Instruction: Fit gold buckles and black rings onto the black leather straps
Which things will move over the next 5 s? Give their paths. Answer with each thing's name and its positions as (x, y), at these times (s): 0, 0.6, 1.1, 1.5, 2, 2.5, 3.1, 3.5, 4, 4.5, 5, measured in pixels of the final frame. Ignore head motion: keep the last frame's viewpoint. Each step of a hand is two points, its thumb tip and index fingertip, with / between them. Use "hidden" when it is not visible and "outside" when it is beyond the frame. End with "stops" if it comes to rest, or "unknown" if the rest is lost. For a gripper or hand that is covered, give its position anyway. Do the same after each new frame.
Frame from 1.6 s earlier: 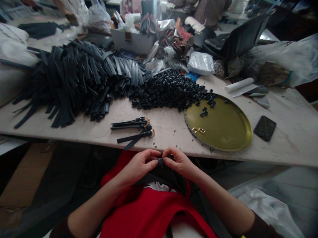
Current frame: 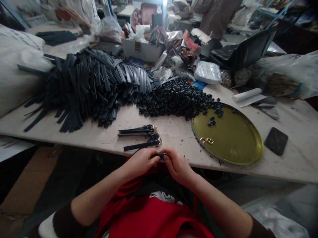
black leather strap with gold buckle: (157, 156) (149, 143) (140, 148) stops
black leather strap: hidden hidden hidden (125, 92) (168, 156) (170, 160) (169, 157) (159, 147) (158, 149) (153, 170) (159, 154)
small black ring: hidden hidden hidden hidden hidden hidden hidden hidden hidden (182, 131) (172, 143)
left hand: (159, 159)/(158, 164) (155, 146)/(154, 148) (131, 108)/(131, 106) (128, 101)/(127, 102) (154, 174)/(147, 175) (153, 169)/(149, 171) (151, 163)/(148, 155) (157, 138)/(158, 139) (165, 138)/(165, 139) (164, 154)/(166, 151) (164, 151)/(164, 156)
right hand: (166, 156)/(162, 153) (157, 144)/(154, 141) (159, 131)/(158, 127) (163, 128)/(161, 126) (183, 142)/(185, 148) (191, 154)/(193, 162) (191, 151)/(190, 150) (169, 178)/(166, 173) (187, 116)/(190, 116) (183, 134)/(182, 133) (173, 143)/(171, 140)

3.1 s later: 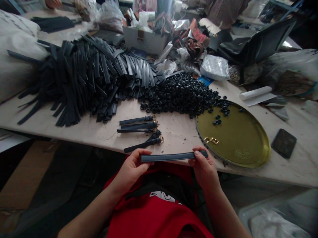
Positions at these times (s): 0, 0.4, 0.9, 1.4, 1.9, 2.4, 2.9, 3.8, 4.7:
black leather strap: (173, 157) (162, 146) (162, 149) (156, 171) (163, 153) (161, 148) (165, 156) (167, 153) (177, 151)
gold buckle: (207, 139) (207, 139) (207, 139) (207, 139) (207, 139) (207, 139) (207, 139) (207, 139) (189, 150)
small black ring: hidden hidden hidden (187, 130) (176, 142) (174, 142) (177, 149) hidden hidden
left hand: (153, 163)/(150, 154) (161, 136)/(162, 137) (170, 136)/(169, 138) (168, 154)/(170, 150) (168, 151)/(168, 156) (164, 147)/(164, 151) (168, 155)/(167, 161) (173, 155)/(172, 155) (186, 153)/(182, 156)
right hand: (197, 152)/(196, 151) (173, 180)/(170, 175) (193, 113)/(195, 114) (187, 132)/(187, 131) (178, 142)/(175, 138) (177, 143)/(177, 145) (179, 151)/(177, 145) (189, 154)/(187, 149) (188, 153)/(191, 154)

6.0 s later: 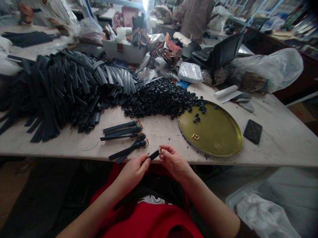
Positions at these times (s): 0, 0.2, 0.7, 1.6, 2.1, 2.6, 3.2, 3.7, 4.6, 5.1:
black leather strap: (151, 158) (155, 161) (155, 165) (156, 160) (155, 151) (151, 142) (153, 157) (152, 153) (153, 164) (155, 172)
gold buckle: (160, 151) (155, 158) (154, 165) (153, 159) hidden hidden hidden hidden (157, 163) (168, 168)
small black ring: hidden hidden hidden hidden (172, 112) (161, 137) (161, 156) (156, 150) hidden hidden
left hand: (152, 158)/(153, 164) (155, 163)/(157, 166) (160, 170)/(155, 175) (159, 163)/(152, 169) (159, 147)/(159, 152) (155, 141)/(155, 145) (159, 160)/(159, 160) (156, 154)/(158, 152) (156, 165)/(152, 163) (157, 182)/(157, 176)
right hand: (162, 152)/(162, 149) (157, 158)/(158, 156) (160, 164)/(158, 166) (158, 163)/(159, 164) (173, 113)/(173, 112) (162, 135)/(160, 134) (165, 156)/(158, 152) (159, 148)/(156, 151) (160, 167)/(157, 165) (160, 171)/(162, 165)

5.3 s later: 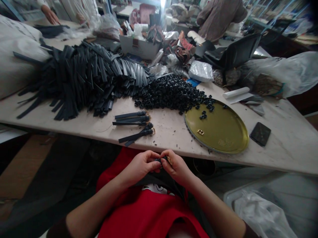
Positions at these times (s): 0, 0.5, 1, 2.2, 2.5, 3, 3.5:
black leather strap: (158, 161) (159, 168) (157, 168) (138, 126) (140, 118) (130, 119) (130, 119)
gold buckle: (168, 159) (170, 163) (169, 162) (150, 122) (146, 114) (147, 113) hidden
left hand: (161, 164)/(162, 160) (161, 171)/(165, 163) (158, 171)/(157, 173) (141, 127)/(141, 126) (138, 110)/(137, 111) (138, 86)/(136, 88) (143, 129)/(138, 134)
right hand: (162, 161)/(161, 159) (164, 165)/(162, 166) (163, 162)/(161, 163) (146, 125)/(145, 123) (148, 119)/(148, 116) (154, 117)/(152, 116) (177, 117)/(169, 117)

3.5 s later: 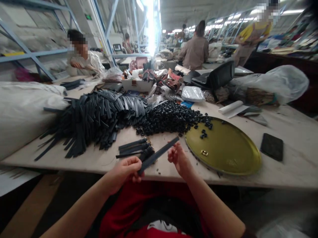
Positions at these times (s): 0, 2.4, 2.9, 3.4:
black leather strap: (157, 155) hidden hidden (171, 184)

